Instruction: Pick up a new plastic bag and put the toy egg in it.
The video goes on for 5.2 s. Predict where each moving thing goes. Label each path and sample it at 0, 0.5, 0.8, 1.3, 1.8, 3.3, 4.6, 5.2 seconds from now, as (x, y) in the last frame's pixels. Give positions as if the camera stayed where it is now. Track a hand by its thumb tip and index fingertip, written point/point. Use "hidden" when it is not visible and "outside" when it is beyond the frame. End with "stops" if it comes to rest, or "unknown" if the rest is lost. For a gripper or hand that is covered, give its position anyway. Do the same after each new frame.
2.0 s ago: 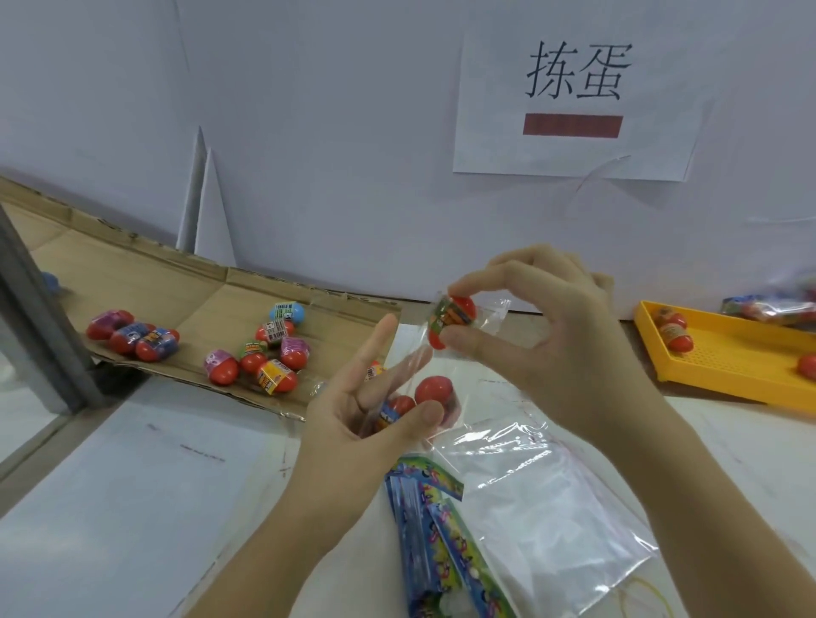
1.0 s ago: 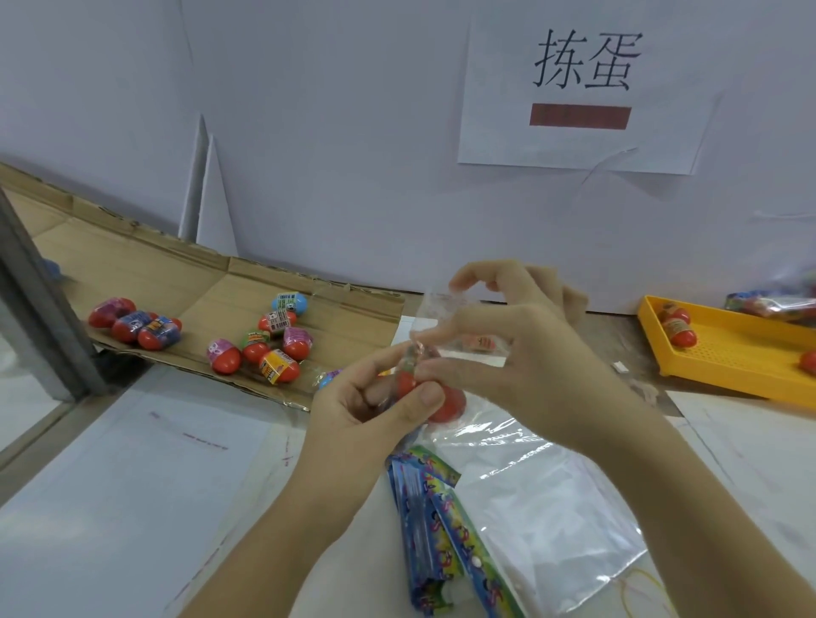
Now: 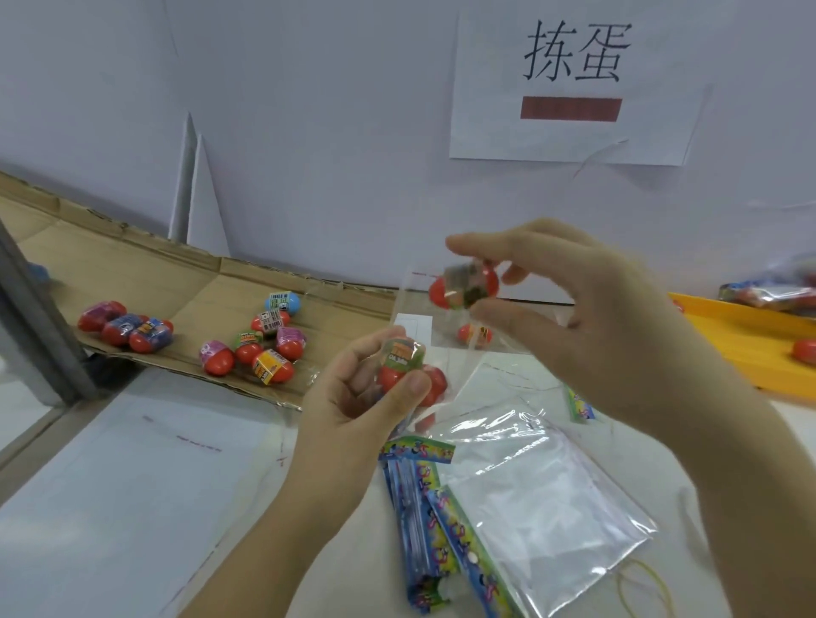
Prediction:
clear plastic bag with colorful header: (423, 370) (431, 369) (427, 372) (420, 379) (398, 376) (401, 421) (398, 416) (399, 392)
red toy egg with green wrapper: (400, 362) (405, 360) (400, 357) (395, 354) (386, 370) (385, 404) (378, 400) (379, 378)
red toy egg with green wrapper: (463, 285) (455, 349) (450, 333) (457, 371) (435, 367) (423, 398) (422, 394) (427, 362)
left hand: (421, 393)/(414, 339) (425, 398)/(423, 337) (438, 377)/(424, 323) (426, 376)/(420, 353) (371, 348)/(382, 366) (354, 359)/(367, 322) (352, 350)/(335, 304) (344, 344)/(360, 315)
right hand: (467, 306)/(442, 241) (456, 310)/(422, 274) (416, 371)/(416, 324) (410, 336)/(422, 347) (402, 334)/(397, 332) (535, 334)/(533, 332) (618, 285)/(562, 243) (435, 331)/(431, 336)

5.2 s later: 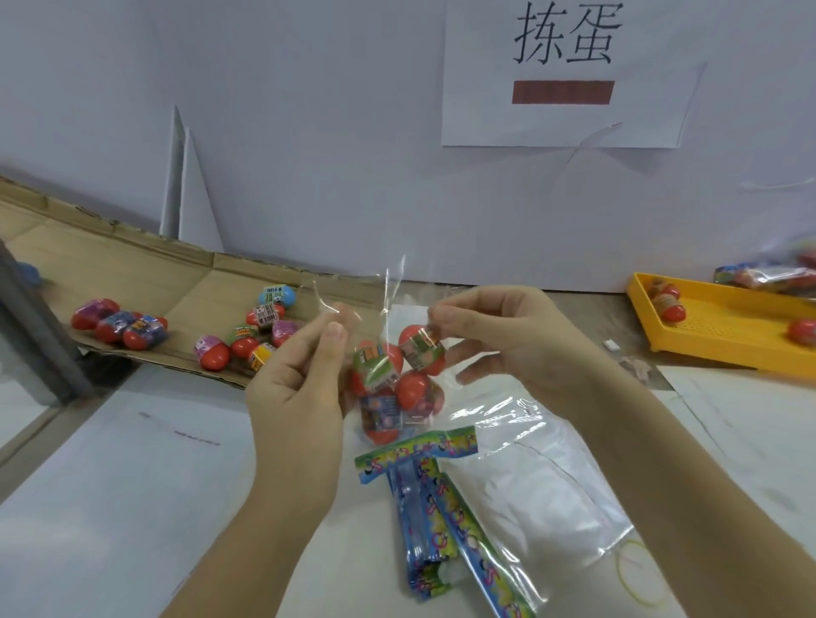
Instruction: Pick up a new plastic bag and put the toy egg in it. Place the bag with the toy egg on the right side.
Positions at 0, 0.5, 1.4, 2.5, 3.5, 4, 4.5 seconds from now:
clear plastic bag with colorful header: (395, 380) (404, 377) (414, 372) (436, 368) (443, 371) outside hidden
red toy egg with green wrapper: (375, 367) (379, 355) (388, 352) (398, 339) (413, 345) hidden hidden
red toy egg with green wrapper: (422, 349) (429, 335) (440, 335) (455, 326) (469, 332) hidden hidden
left hand: (338, 333)/(354, 304) (337, 330)/(361, 310) (354, 340)/(370, 299) (417, 385)/(385, 370) (407, 396)/(395, 313) unknown
right hand: (430, 319)/(426, 323) (441, 303)/(435, 306) (480, 310)/(458, 283) (484, 295)/(478, 284) (486, 359)/(448, 317) outside (576, 468)/(568, 406)

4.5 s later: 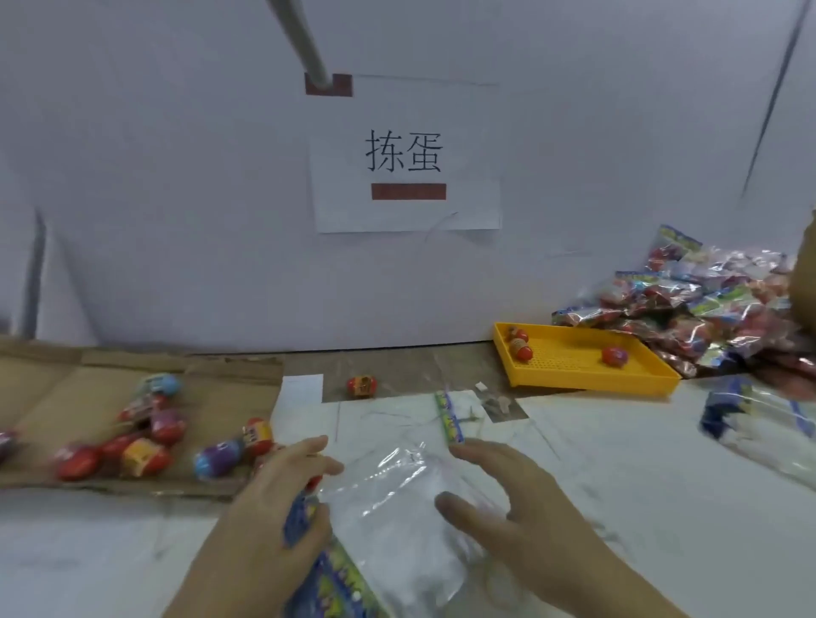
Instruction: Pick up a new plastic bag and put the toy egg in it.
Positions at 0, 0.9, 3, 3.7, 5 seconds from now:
clear plastic bag with colorful header: (395, 522) (316, 458) (272, 417) (321, 518) (293, 476)
red toy egg with orange wrapper: hidden hidden (446, 377) (405, 467) (322, 403)
left hand: (332, 506)/(353, 451) (308, 462)/(318, 440) (255, 425)/(280, 425) (317, 438)/(306, 407) (290, 435)/(300, 410)
right hand: (432, 500)/(428, 447) (370, 372)/(379, 317) (397, 373)/(387, 335) (338, 456)/(289, 451) (329, 401)/(311, 373)

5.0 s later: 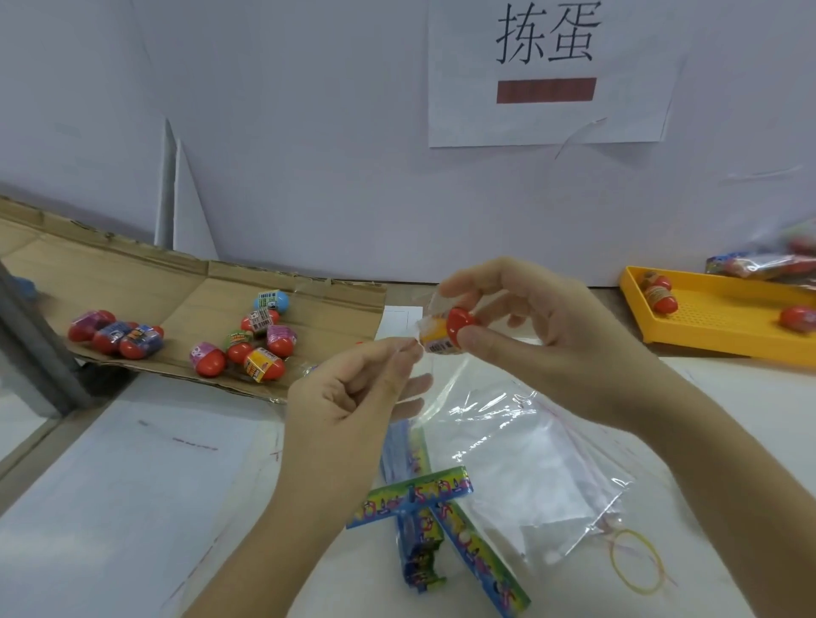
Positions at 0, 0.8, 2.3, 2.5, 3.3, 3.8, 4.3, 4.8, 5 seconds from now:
clear plastic bag with colorful header: (414, 408) (417, 411) (444, 371) (436, 387) (387, 364) (418, 368) (426, 380) (413, 371) (424, 369)
red toy egg with orange wrapper: (446, 331) (435, 342) (410, 348) (396, 362) (382, 386) (398, 388) (408, 415) (406, 412) (404, 392)
red toy egg with orange wrapper: hidden hidden hidden hidden (493, 259) (440, 271) (456, 345) (423, 336) (444, 359)
left hand: (407, 363)/(417, 338) (439, 394)/(417, 328) (407, 349)/(375, 298) (412, 370)/(423, 349) (372, 349)/(384, 337) (431, 388)/(410, 326) (437, 392)/(430, 335) (424, 379)/(422, 321) (433, 382)/(398, 307)
right hand: (455, 331)/(436, 296) (439, 331)/(429, 282) (417, 356)/(408, 326) (407, 369)/(392, 337) (500, 268)/(482, 238) (456, 266)/(412, 245) (452, 298)/(396, 321) (387, 351)/(391, 333) (405, 330)/(398, 322)

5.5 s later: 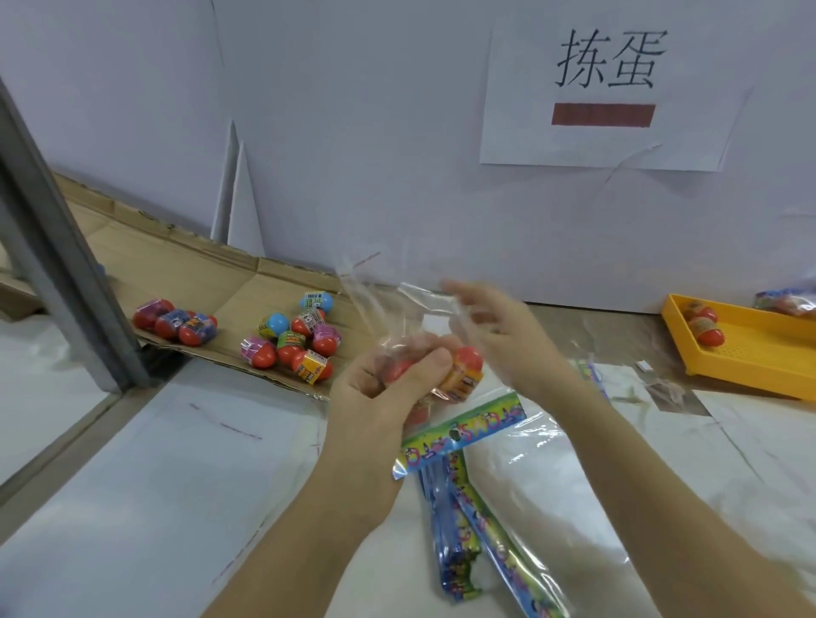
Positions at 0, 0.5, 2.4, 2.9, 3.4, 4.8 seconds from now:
clear plastic bag with colorful header: (431, 370) (442, 366) (428, 368) (422, 372) (407, 371) (439, 363)
red toy egg with orange wrapper: (408, 389) (415, 386) (417, 412) (407, 415) (401, 409) hidden
red toy egg with orange wrapper: (460, 372) (468, 392) (464, 394) (447, 398) (439, 390) (457, 400)
red toy egg with yellow wrapper: (453, 310) (490, 266) (392, 343) (393, 348) (381, 345) (417, 351)
blue toy egg with purple wrapper: hidden hidden hidden hidden (462, 319) (485, 282)
left hand: (455, 376)/(452, 339) (468, 372)/(384, 280) (443, 341)/(440, 322) (434, 350)/(431, 323) (424, 346)/(421, 327) (456, 361)/(467, 339)
right hand: (450, 303)/(439, 281) (471, 279)/(477, 242) unknown

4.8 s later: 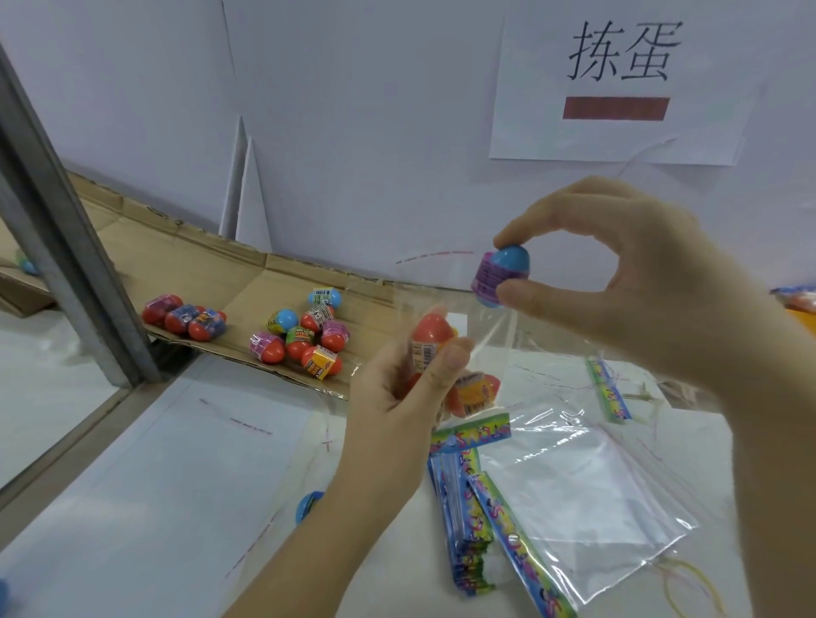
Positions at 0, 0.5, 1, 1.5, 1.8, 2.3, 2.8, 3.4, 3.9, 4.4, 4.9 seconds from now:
clear plastic bag with colorful header: (453, 357) (462, 358) (467, 365) (476, 368) (470, 367) (447, 370) (456, 374) (446, 368) (463, 401) (470, 410) (472, 405)
red toy egg with orange wrapper: hidden (424, 386) (430, 392) (435, 395) (438, 396) (417, 395) (439, 416) (424, 401) (436, 438) (449, 450) (446, 448)
red toy egg with orange wrapper: (472, 394) (478, 399) (487, 408) (488, 411) (499, 406) (471, 401) (474, 396) (469, 391) (482, 430) (478, 444) (487, 440)
red toy egg with yellow wrapper: (431, 344) (454, 351) (469, 372) (486, 382) (474, 369) (428, 362) (428, 350) (432, 358) (446, 385) (464, 401) (455, 394)
blue toy egg with purple wrapper: (501, 274) (468, 302) (495, 330) (497, 337) (486, 329) (463, 337) (479, 339) (470, 345) (487, 377) (496, 393) (490, 380)
left hand: (470, 354)/(481, 332) (470, 363)/(468, 315) (485, 365)/(474, 313) (474, 363)/(471, 314) (507, 402)/(470, 308) (481, 378)/(472, 368) (464, 349)/(471, 319) (411, 322)/(436, 295) (421, 328)/(415, 279) (452, 361)/(444, 292) (433, 349)/(436, 298)
right hand: (494, 286)/(484, 246) (467, 304)/(448, 271) (492, 324)/(460, 324) (468, 280)/(453, 240) (464, 323)/(453, 302) (442, 328)/(434, 285) (450, 328)/(448, 322) (444, 336)/(452, 322) (449, 279)/(442, 280) (458, 265)/(458, 291) (547, 233)/(545, 233)

